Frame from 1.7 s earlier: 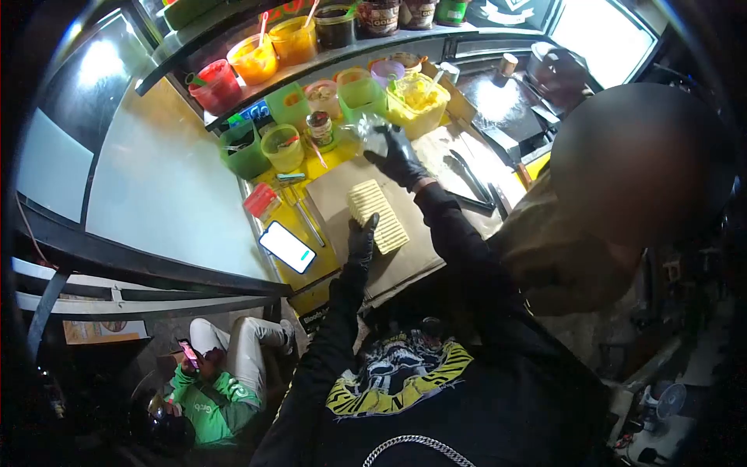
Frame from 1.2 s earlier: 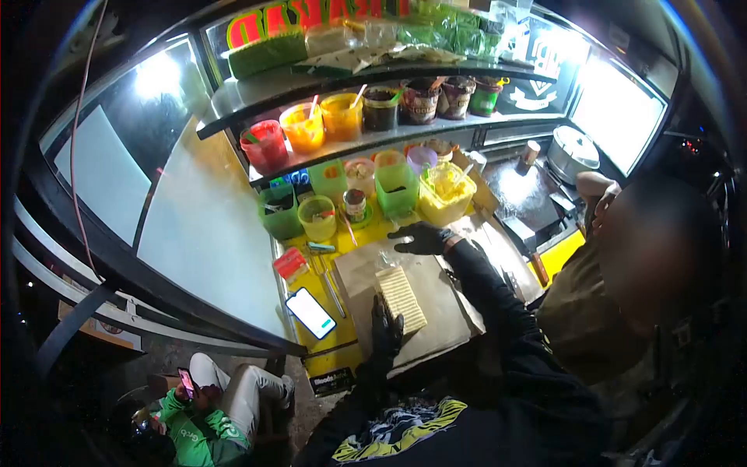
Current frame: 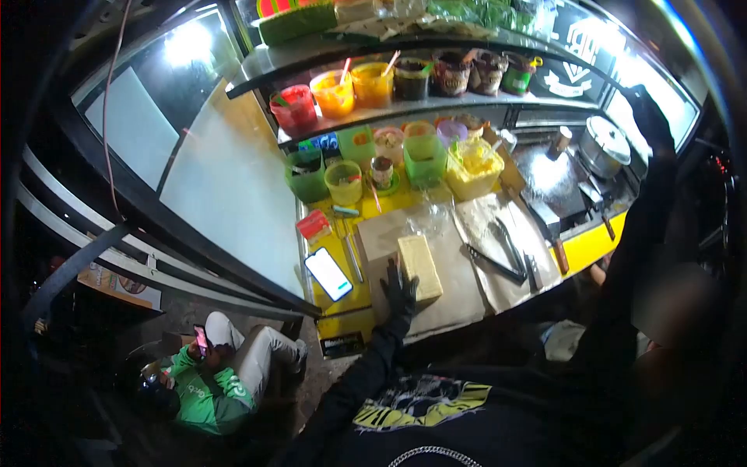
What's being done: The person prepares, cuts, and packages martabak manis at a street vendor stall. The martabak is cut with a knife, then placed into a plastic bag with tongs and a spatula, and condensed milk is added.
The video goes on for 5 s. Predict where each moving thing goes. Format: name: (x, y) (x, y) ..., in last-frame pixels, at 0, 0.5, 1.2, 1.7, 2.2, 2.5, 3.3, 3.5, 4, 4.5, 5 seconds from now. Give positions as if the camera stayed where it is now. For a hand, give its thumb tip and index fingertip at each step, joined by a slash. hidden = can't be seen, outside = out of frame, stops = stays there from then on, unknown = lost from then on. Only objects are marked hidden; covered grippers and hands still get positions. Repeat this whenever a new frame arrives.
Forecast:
long bread knife with red wooden handle: (589, 68) (451, 275) (441, 261) (464, 240) (432, 289) (422, 275) (427, 290) (426, 291) (436, 307) (435, 315) (427, 298)
left hand: (417, 277)/(396, 259) (391, 249)/(400, 239) (408, 262)/(401, 246) (411, 257)/(402, 243) (413, 256)/(400, 242) (407, 256)/(400, 241) (408, 260)/(401, 243) (410, 260)/(401, 244) (406, 260)/(396, 244) (392, 266)/(386, 254) (390, 261)/(391, 256)
right hand: (627, 102)/(626, 94) (468, 323)/(465, 316) (472, 291)/(468, 295) (486, 287)/(483, 286) (452, 350)/(457, 328) (442, 330)/(443, 319) (446, 324)/(437, 331) (434, 328)/(436, 332) (450, 350)/(451, 350) (453, 371)/(449, 362) (438, 353)/(442, 344)

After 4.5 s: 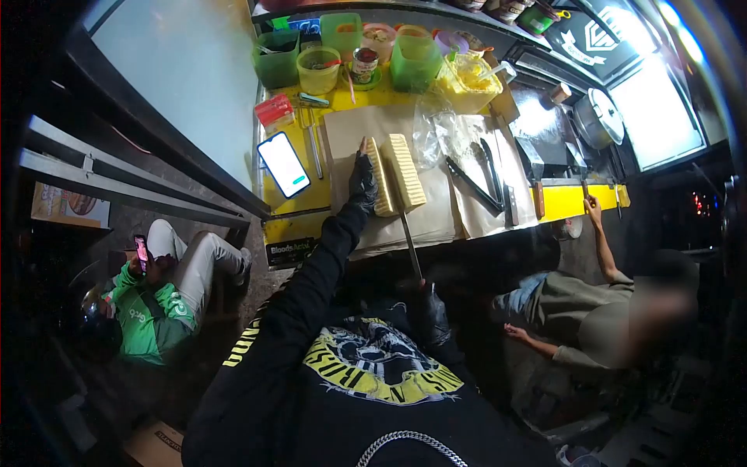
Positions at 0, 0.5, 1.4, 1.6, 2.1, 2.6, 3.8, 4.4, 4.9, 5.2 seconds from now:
long bread knife with red wooden handle: (405, 228) (400, 206) (400, 212) (397, 208) (394, 208) (397, 203) (422, 196) (397, 182) (399, 206) (394, 202)
left hand: (360, 165)/(355, 150) (356, 162)/(358, 155) (381, 156)/(378, 141) (381, 159)/(373, 142) (382, 169)/(368, 138) (374, 169)/(357, 141) (376, 153)/(376, 139) (381, 137)/(392, 130) (387, 153)/(380, 132) (388, 158)/(381, 135)
right hand: (420, 297)/(414, 286) (404, 274)/(409, 263) (397, 254)/(403, 244) (409, 243)/(396, 250) (411, 259)/(404, 258) (406, 244)/(407, 238) (423, 256)/(428, 243) (401, 223)/(400, 230) (404, 248)/(404, 241) (398, 250)/(405, 234)

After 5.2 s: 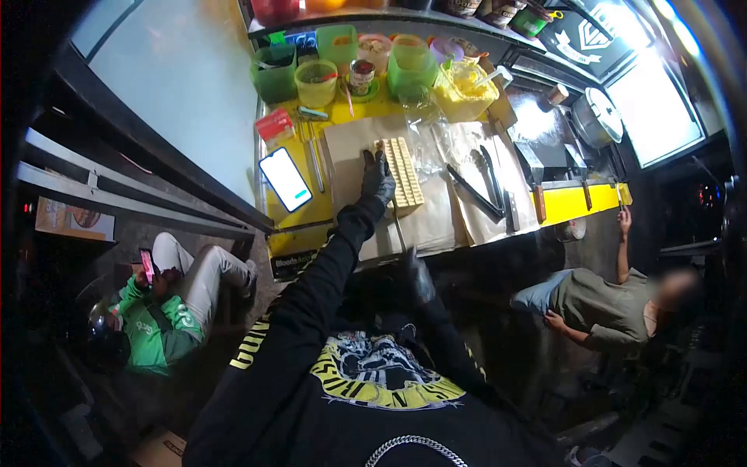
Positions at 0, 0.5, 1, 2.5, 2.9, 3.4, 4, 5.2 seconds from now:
half loaf of bread: hidden hidden hidden (375, 155) (373, 155) (354, 179) (508, 241) (476, 266)
long bread knife with red wooden handle: (394, 212) (398, 229) (399, 232) (401, 193) (411, 247) (408, 195) stops
left hand: (388, 169)/(380, 147) (376, 179)/(366, 143) (374, 178)/(358, 145) (395, 175)/(387, 156) (390, 172)/(384, 149) (346, 171)/(331, 155) (409, 93)/(410, 88) (402, 92)/(402, 97)
right hand: (400, 260)/(407, 244) (408, 289)/(417, 272) (408, 305)/(420, 282) (405, 237)/(414, 217) (416, 314)/(430, 296) (410, 252)/(420, 240) (518, 237)/(506, 230) (480, 260)/(472, 250)

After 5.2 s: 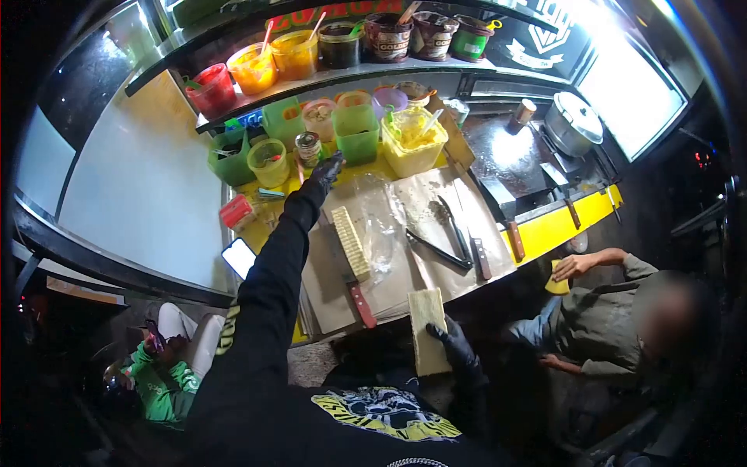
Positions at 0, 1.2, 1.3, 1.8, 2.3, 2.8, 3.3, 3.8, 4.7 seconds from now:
half loaf of bread: (430, 332) (392, 277) (399, 278) (399, 301) (370, 293) (366, 230) hidden hidden hidden
clear plastic bag: (376, 224) (351, 202) (351, 201) (394, 220) (350, 213) (365, 224) (411, 272) (314, 297) hidden
left hand: (342, 162)/(346, 165) (337, 200)/(319, 201) (343, 198)/(324, 199) (372, 240)/(379, 230) (373, 265)/(389, 251) (345, 171)/(349, 169) (361, 289)/(367, 248) (282, 265)/(291, 243) (296, 330)/(309, 320)
right hand: (430, 327)/(427, 314) (396, 274)/(402, 250) (409, 282)/(415, 249) (412, 300)/(403, 271) (377, 308)/(387, 266) (409, 265)/(418, 240) (375, 278)/(378, 245) (328, 328)/(310, 289) (354, 117)/(340, 112)

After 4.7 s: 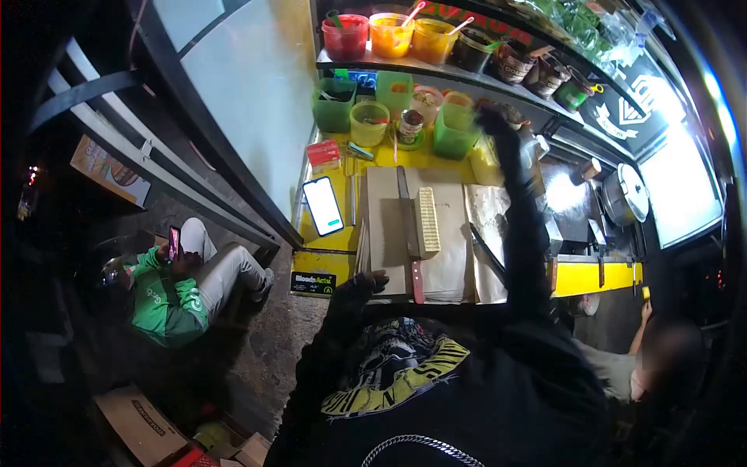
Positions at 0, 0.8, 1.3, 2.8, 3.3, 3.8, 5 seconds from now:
butter spreading spatula: (510, 149) (510, 149) (510, 149) (501, 150) (518, 156) (449, 243) (454, 247)
left hand: (368, 280)/(381, 275) (439, 235)/(422, 213) (418, 211)/(419, 209) (411, 234)/(402, 224) (418, 223)/(411, 208) (418, 216)/(412, 199) (418, 218)/(416, 199)
right hand: (495, 120)/(484, 111) (439, 248)/(438, 234) (441, 239)/(450, 222) (511, 147)/(508, 145) (529, 150)/(525, 149) (470, 251)/(466, 237) (483, 247)/(478, 242)

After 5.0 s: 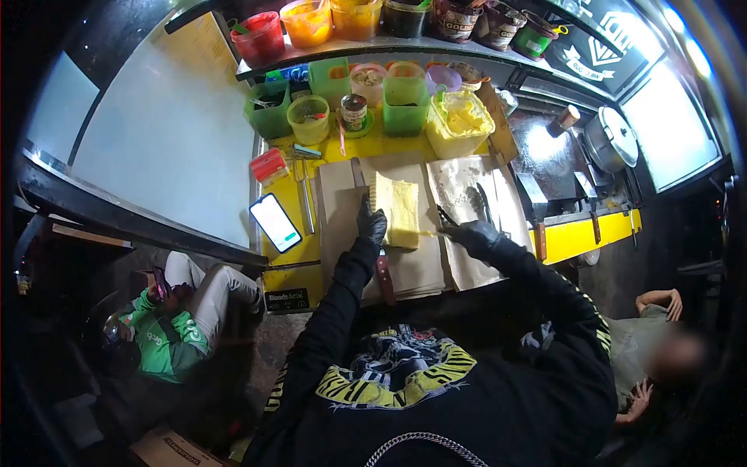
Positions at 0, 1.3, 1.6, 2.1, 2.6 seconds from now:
butter spreading spatula: (425, 233) (428, 255) (424, 243) (444, 216) hidden
right hand: (451, 233)/(445, 228) (462, 275)/(441, 256) (449, 273)/(438, 252) (452, 238)/(442, 220) (494, 169)/(494, 166)

